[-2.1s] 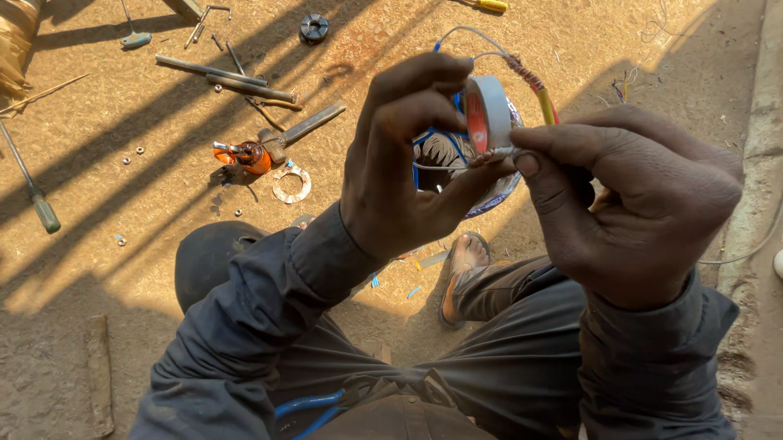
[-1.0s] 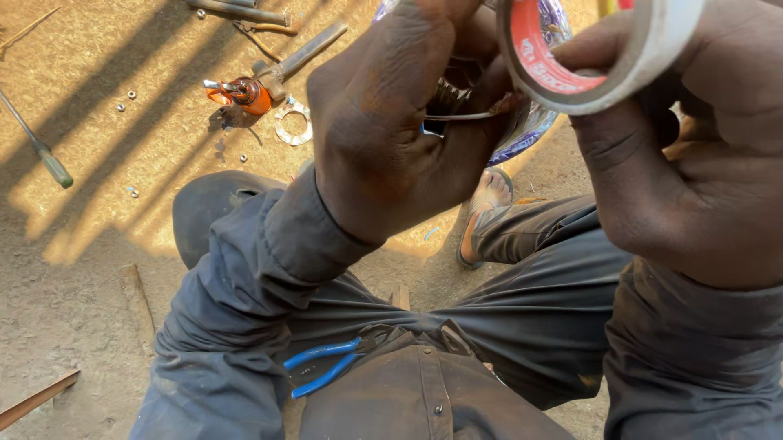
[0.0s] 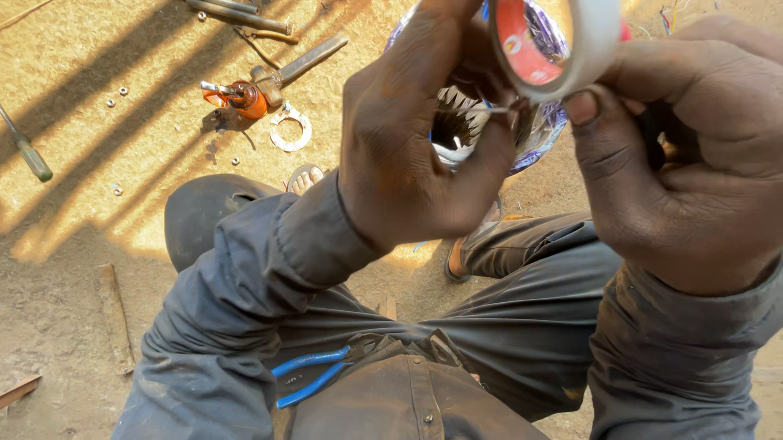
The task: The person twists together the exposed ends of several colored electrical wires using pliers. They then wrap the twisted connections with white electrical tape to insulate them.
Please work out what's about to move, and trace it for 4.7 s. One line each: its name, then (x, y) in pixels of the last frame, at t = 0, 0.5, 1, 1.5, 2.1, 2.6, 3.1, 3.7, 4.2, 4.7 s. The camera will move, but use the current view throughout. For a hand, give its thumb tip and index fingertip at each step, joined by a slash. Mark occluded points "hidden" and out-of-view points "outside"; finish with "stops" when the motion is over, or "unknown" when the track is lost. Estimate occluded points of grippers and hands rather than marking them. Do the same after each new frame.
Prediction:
white electrical tape roll: (553, 39) (535, 174) (527, 45) (502, 159) (542, 28) (477, 168) (534, 49) (501, 158) (510, 42) (543, 106)
bunch of red, yellow and blue wires: (624, 34) (618, 20) (601, 41) (606, 35) (613, 29) (586, 25) (604, 45) (592, 30) (618, 5) (617, 17)
left hand: (512, 105)/outside (542, 175)/(569, 112) (511, 84)/outside (544, 195)/(557, 60) (539, 143)/outside (504, 172)/(516, 88) (507, 128)/(490, 9) (506, 209)/(513, 115) (512, 137)/outside (536, 184)/(548, 125)
right hand: (587, 113)/(599, 80) (585, 105)/(592, 79) (570, 108)/(585, 86) (565, 97)/(580, 65) (560, 104)/(578, 76) (565, 90)/(577, 72) (584, 111)/(604, 89) (560, 94)/(581, 78) (561, 95)/(580, 66) (574, 88)/(588, 63)

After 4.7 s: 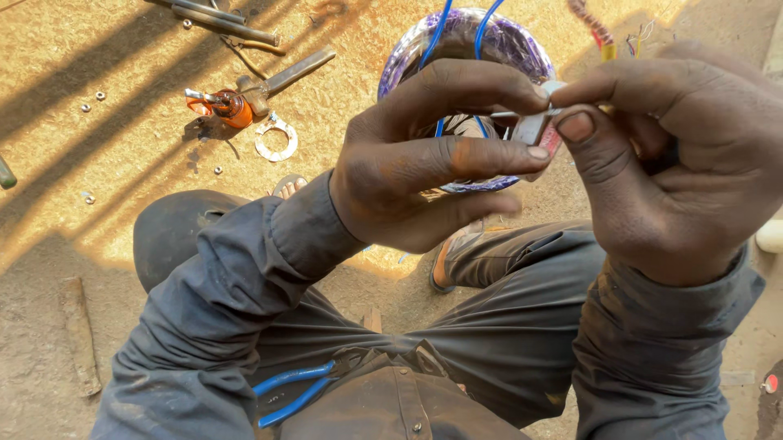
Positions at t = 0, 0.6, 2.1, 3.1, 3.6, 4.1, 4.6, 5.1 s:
white electrical tape roll: (541, 127) (516, 118) (544, 128) (591, 151) (549, 151) (530, 227) (587, 212) (576, 156)
bunch of red, yellow and blue wires: (606, 46) (580, 114) (580, 183) (547, 196) (589, 206) (612, 181) (636, 169) (608, 211)
left hand: (532, 201)/(548, 145) (527, 199)/(533, 153) (540, 214)/(522, 180) (535, 249)/(530, 212) (545, 230)/(526, 197) (534, 275)/(492, 228) (569, 241)/(538, 218) (566, 226)/(583, 203)
right hand: (565, 110)/(579, 87) (511, 174)/(529, 117) (559, 190)/(586, 138) (539, 204)/(575, 153) (560, 223)/(583, 168) (574, 297)/(570, 257) (565, 269)/(579, 242) (563, 240)/(592, 163)

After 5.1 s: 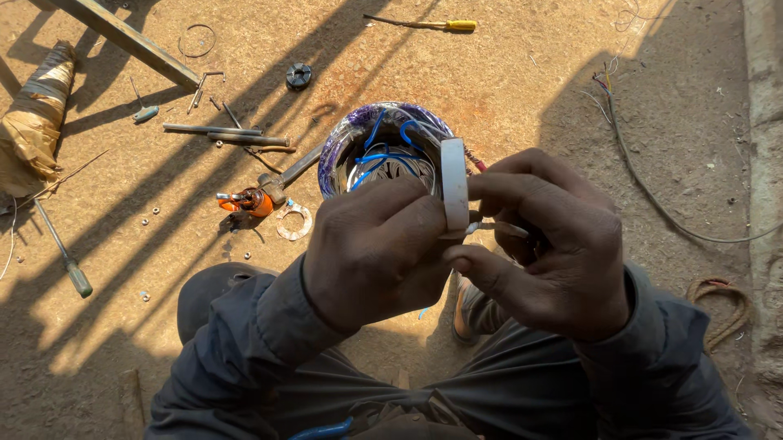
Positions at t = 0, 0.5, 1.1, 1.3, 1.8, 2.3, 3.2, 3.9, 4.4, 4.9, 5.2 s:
white electrical tape roll: (454, 185) (462, 264) (493, 207) (499, 285) (466, 219) (496, 318) (480, 289) (473, 276) (516, 320) (520, 248) (492, 292)
bunch of red, yellow and blue wires: (489, 222) (500, 212) (517, 208) (501, 223) (496, 240) (522, 233) (509, 241) (511, 239) (524, 227) (506, 212) (523, 237)
left hand: (464, 242)/(459, 220) (464, 294)/(428, 266) (513, 279)/(502, 239) (470, 261)/(458, 273) (468, 261)/(429, 258) (475, 330)/(451, 292) (479, 331)/(456, 295) (484, 329)/(447, 290) (497, 297)/(472, 296) (511, 291)/(486, 276) (495, 318)/(451, 308)
right hand: (462, 253)/(470, 187) (498, 281)/(493, 272) (483, 275)/(498, 234) (495, 325)/(495, 298) (502, 288)/(516, 255) (491, 335)/(493, 313) (521, 339)/(507, 305) (518, 332)/(509, 309) (531, 318)/(522, 294) (507, 310)/(515, 252) (495, 358)/(500, 325)

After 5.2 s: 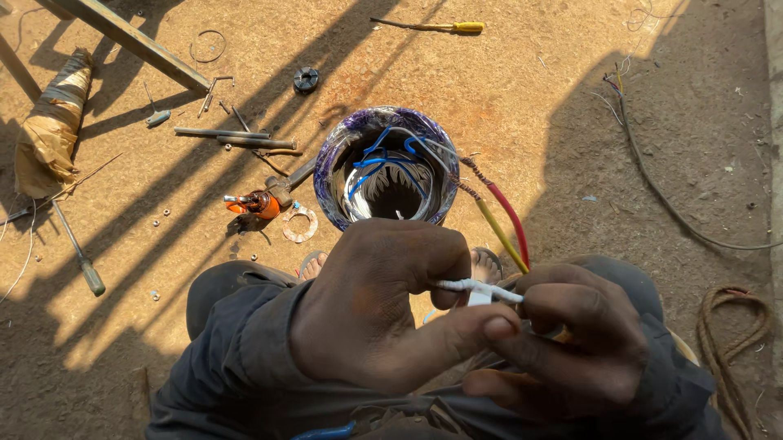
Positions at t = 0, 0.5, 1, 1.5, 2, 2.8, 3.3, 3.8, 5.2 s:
white electrical tape roll: (480, 301) (495, 225) (495, 210) (463, 198) (458, 305) (535, 252) (506, 250) (483, 300) (511, 222)
bunch of red, yellow and blue wires: (514, 244) (510, 238) (429, 175) (483, 201) (505, 212) (477, 209) (482, 200) (499, 237) (469, 208)
left hand: (482, 327)/(438, 317) (493, 263)/(456, 256) (415, 239)/(425, 249) (477, 269)/(446, 239) (469, 309)/(430, 279) (470, 280)/(464, 277) (492, 306)/(478, 284) (489, 343)/(457, 313) (484, 267)/(472, 272)
right hand: (485, 368)/(491, 334) (511, 292)/(541, 267) (474, 268)/(479, 237) (509, 258)/(511, 210) (469, 330)/(469, 296) (504, 307)/(514, 269) (499, 318)/(517, 246) (512, 347)/(510, 317) (504, 282)/(502, 250)

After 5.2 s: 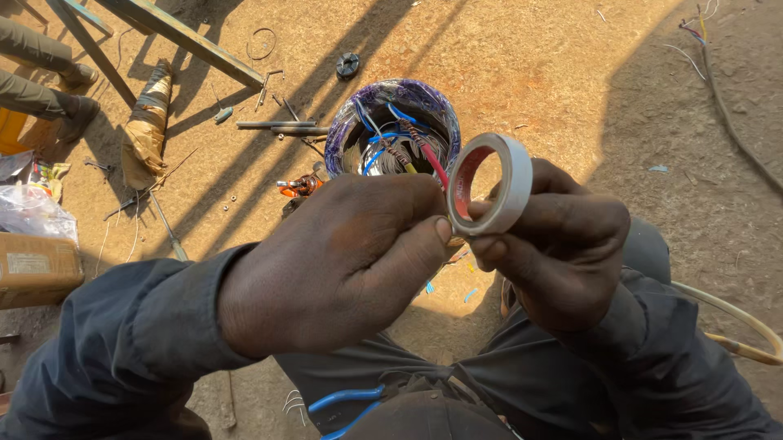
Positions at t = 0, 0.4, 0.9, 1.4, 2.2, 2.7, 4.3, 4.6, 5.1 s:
white electrical tape roll: (489, 185) (445, 202) (516, 257) (472, 292) (486, 275) (422, 248) (324, 322) (348, 334) (385, 320)
bunch of red, yellow and blue wires: (438, 171) (470, 207) (474, 194) (472, 206) (448, 172) (446, 202) hidden (506, 185) (529, 215)
left hand: (449, 226)/(448, 234) (452, 268)/(445, 238) (461, 218)/(441, 256) (465, 276)/(420, 270) (425, 287)/(492, 209) (440, 278)/(416, 267) (315, 325)/(341, 323) (327, 375)/(343, 355) (391, 370)/(388, 347)
right hand: (483, 244)/(479, 212) (501, 265)/(482, 236) (453, 275)/(468, 242) (480, 257)/(543, 245) (465, 291)/(514, 269) (471, 275)/(443, 223) unknown

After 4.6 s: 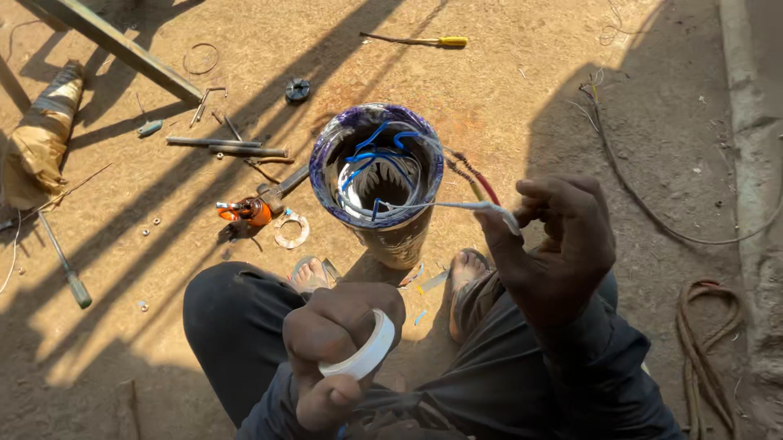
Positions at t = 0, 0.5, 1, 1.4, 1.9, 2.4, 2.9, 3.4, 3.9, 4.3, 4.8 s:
white electrical tape roll: (361, 347) (401, 330) (486, 303) (381, 210) (356, 82) (377, 116) (342, 93) (379, 163) (388, 179) (416, 156) (412, 156)
bunch of red, yellow and blue wires: (489, 203) (509, 230) (522, 244) (500, 184) (446, 142) (482, 175) (467, 167) (459, 109) (462, 133) (456, 151) (452, 156)
left hand: (355, 388)/(347, 373) (422, 375)/(398, 359) (490, 333)/(483, 326) (427, 243)/(419, 214) (399, 130)/(371, 102) (420, 148)/(382, 137) (394, 127)/(370, 118) (376, 212)/(394, 189) (379, 205)/(396, 177) (394, 170)/(377, 139) (407, 176)/(385, 144)
right hand: (487, 213)/(523, 189) (543, 257)/(506, 259) (538, 241)/(524, 205) (497, 149)/(491, 120) (442, 155)/(433, 97) (450, 202)/(488, 148) (428, 171)/(440, 126) (452, 143)/(436, 124) (417, 207)/(414, 160) (409, 203)/(418, 165) (413, 202)/(417, 171)

